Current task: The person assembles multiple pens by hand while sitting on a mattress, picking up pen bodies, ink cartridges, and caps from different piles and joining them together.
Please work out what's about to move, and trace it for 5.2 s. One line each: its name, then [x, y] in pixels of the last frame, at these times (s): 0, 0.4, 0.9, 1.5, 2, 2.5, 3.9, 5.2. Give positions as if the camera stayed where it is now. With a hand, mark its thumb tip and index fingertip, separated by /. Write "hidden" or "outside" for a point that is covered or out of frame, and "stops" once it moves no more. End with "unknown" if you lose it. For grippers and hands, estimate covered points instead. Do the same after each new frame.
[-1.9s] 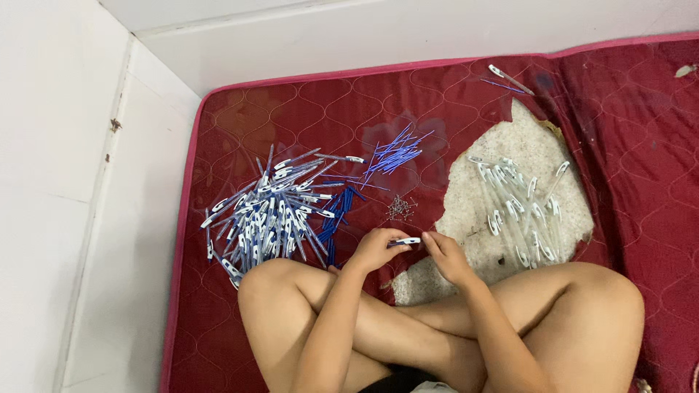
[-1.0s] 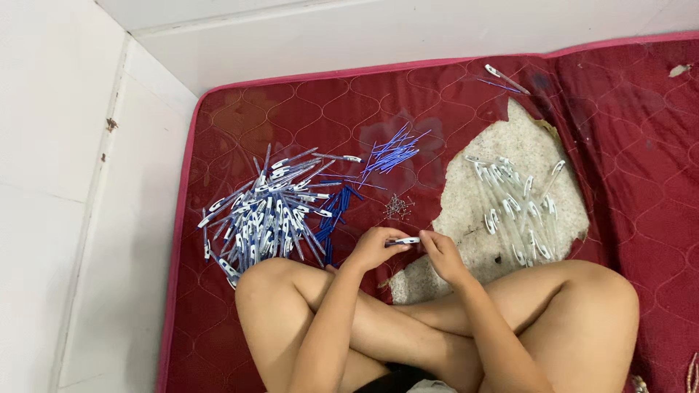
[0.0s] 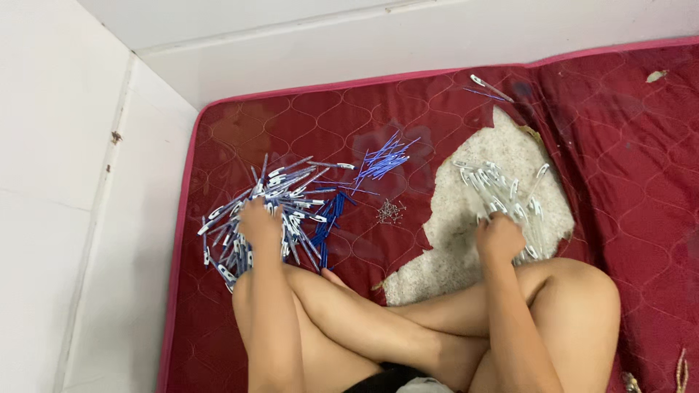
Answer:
clear pen body with white clip: [482, 222] [392, 240] [364, 231] [373, 227] [363, 225] [352, 224] [353, 217] [367, 224]
thin blue ink cartridge: hidden hidden hidden hidden hidden hidden [362, 190] [395, 207]
left hand: [280, 207]/[262, 201] [384, 250]/[389, 227] [372, 230]/[367, 229] [378, 224]/[378, 219] [371, 217]/[378, 218] [361, 214]/[366, 216] [357, 203]/[365, 210] [384, 216]/[383, 223]
right hand: [483, 222]/[491, 222] [386, 247]/[387, 242] [385, 227]/[389, 220] [382, 220]/[382, 218] [375, 218]/[372, 208] [366, 201]/[363, 201] [357, 206]/[358, 199] [420, 195]/[413, 194]

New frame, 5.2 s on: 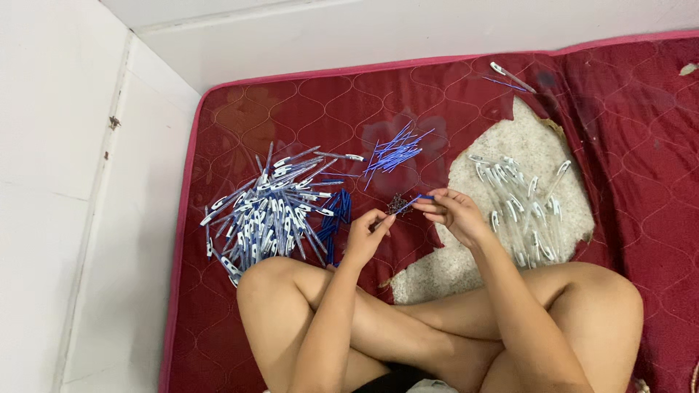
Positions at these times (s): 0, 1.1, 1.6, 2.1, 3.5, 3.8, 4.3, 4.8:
clear pen body with white clip: [377, 224] [386, 236] [389, 239] [404, 243] stops
thin blue ink cartridge: [406, 206] [418, 226] [420, 231] hidden hidden hidden hidden hidden
dark blue pen grip cap: [426, 198] [442, 218] [443, 225] [421, 235] hidden hidden hidden hidden
left hand: [395, 216]/[393, 223] [406, 234]/[402, 234] [407, 238]/[407, 237] [410, 253]/[411, 229] [406, 245]/[407, 235] stops
right hand: [434, 195]/[426, 194] [444, 217]/[433, 213] [447, 223]/[438, 222] [420, 236]/[415, 226] [417, 230]/[421, 248] [417, 230]/[424, 254] [423, 224]/[421, 239] [420, 235]/[422, 243]

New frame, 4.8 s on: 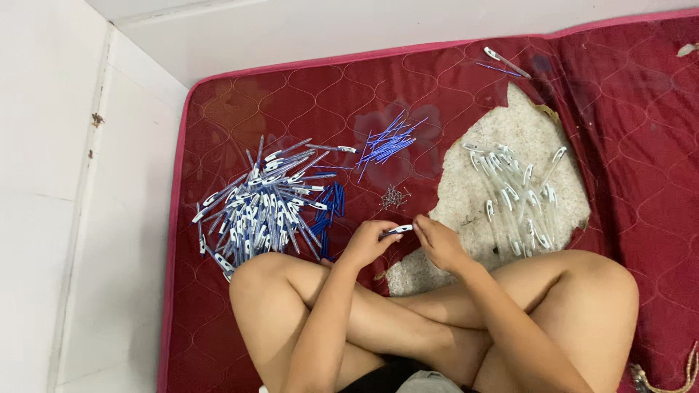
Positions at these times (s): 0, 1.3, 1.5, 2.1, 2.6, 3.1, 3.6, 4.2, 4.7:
clear pen body with white clip: [399, 229] [399, 229] [399, 230] [352, 211] hidden hidden hidden hidden hidden
clear pen body with white clip: hidden hidden hidden hidden [488, 213] [477, 205] [460, 209] [453, 210] [450, 208]
left hand: [400, 239]/[403, 231] [403, 237]/[403, 227] [403, 241]/[403, 226] [347, 222]/[345, 219] [274, 214]/[260, 213] [321, 249]/[315, 244] [320, 249]/[319, 246] [337, 249]/[330, 244] [343, 216]/[333, 217]
right hand: [413, 226]/[416, 234] [415, 218]/[415, 231] [416, 220]/[416, 223] [462, 214]/[475, 205] [495, 221]/[497, 221] [474, 215]/[482, 211] [459, 219]/[466, 213] [453, 220]/[459, 212] [451, 220]/[455, 210]

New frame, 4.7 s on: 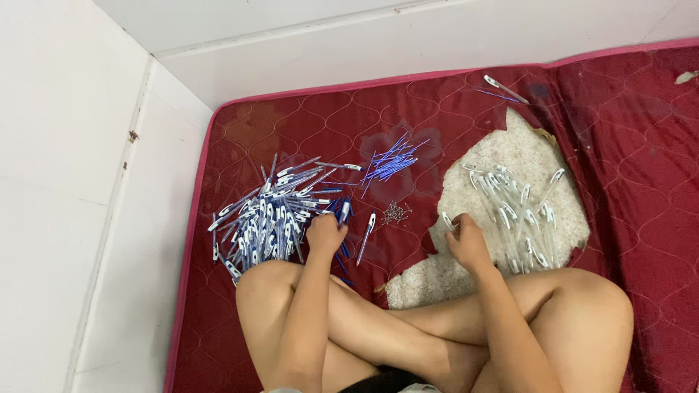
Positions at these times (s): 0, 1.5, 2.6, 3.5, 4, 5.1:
clear pen body with white clip: [448, 222] [439, 231] [434, 233] [362, 228] [321, 213] [345, 216]
left hand: [345, 227]/[335, 227] [271, 216]/[262, 217] [353, 244]/[342, 237] [331, 218]/[322, 222] [308, 198]/[318, 209] [351, 202]/[357, 206]
right hand: [448, 233]/[453, 224] [441, 242]/[444, 233] [438, 241]/[438, 232] [357, 238]/[361, 238] [361, 195]/[358, 193] [405, 207]/[407, 204]

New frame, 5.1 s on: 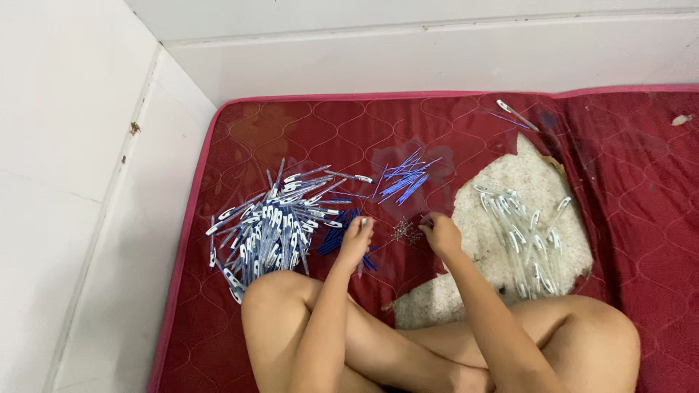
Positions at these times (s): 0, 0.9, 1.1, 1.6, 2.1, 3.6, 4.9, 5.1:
clear pen body with white clip: [362, 231] [407, 285] [410, 282] [405, 273] [410, 272] [426, 282] [402, 264] [362, 262]
thin blue ink cartridge: [428, 222] [442, 278] [446, 275] [436, 275] [445, 273] [469, 273] [416, 250] [357, 238]
left hand: [370, 218]/[374, 222] [425, 283]/[422, 279] [428, 281]/[427, 278] [421, 268]/[422, 265] [428, 268]/[426, 267] [429, 277]/[436, 278] [408, 258]/[414, 259] [358, 247]/[367, 249]
right hand: [420, 226]/[422, 223] [422, 274]/[423, 275] [424, 272]/[428, 274] [425, 265]/[419, 276] [432, 270]/[429, 268] [485, 255]/[461, 269] [412, 254]/[403, 251] [377, 252]/[371, 242]

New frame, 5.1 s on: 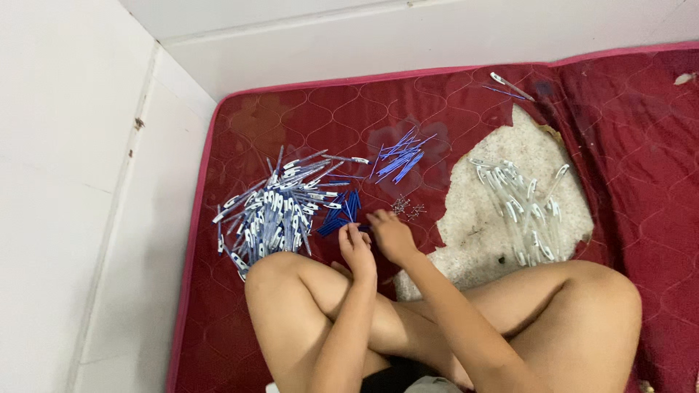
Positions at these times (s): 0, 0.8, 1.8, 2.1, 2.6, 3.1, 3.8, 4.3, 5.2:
clear pen body with white clip: [356, 236] [392, 238] [413, 245] [414, 242] [416, 247] [419, 249] hidden hidden hidden
clear pen body with white clip: hidden hidden hidden hidden hidden hidden [507, 213] [500, 217] [365, 237]
thin blue ink cartridge: [349, 213] [416, 212] hidden hidden hidden hidden hidden hidden hidden
dark blue pen grip cap: hidden [428, 204] [428, 238] [428, 234] hidden hidden hidden hidden hidden
left hand: [351, 221]/[360, 223] [402, 229]/[404, 238] [418, 248]/[416, 237] [417, 246]/[416, 238] [419, 249]/[419, 242] [422, 256]/[422, 240] [278, 207]/[271, 214] [314, 211]/[305, 210] [367, 211]/[372, 213]
right hand: [372, 227]/[366, 218] [422, 206]/[421, 203] [423, 236]/[419, 237] [416, 240]/[418, 228] [424, 237]/[428, 252] [430, 225]/[422, 253] [516, 223]/[517, 227] [508, 229]/[513, 231] [406, 242]/[409, 235]

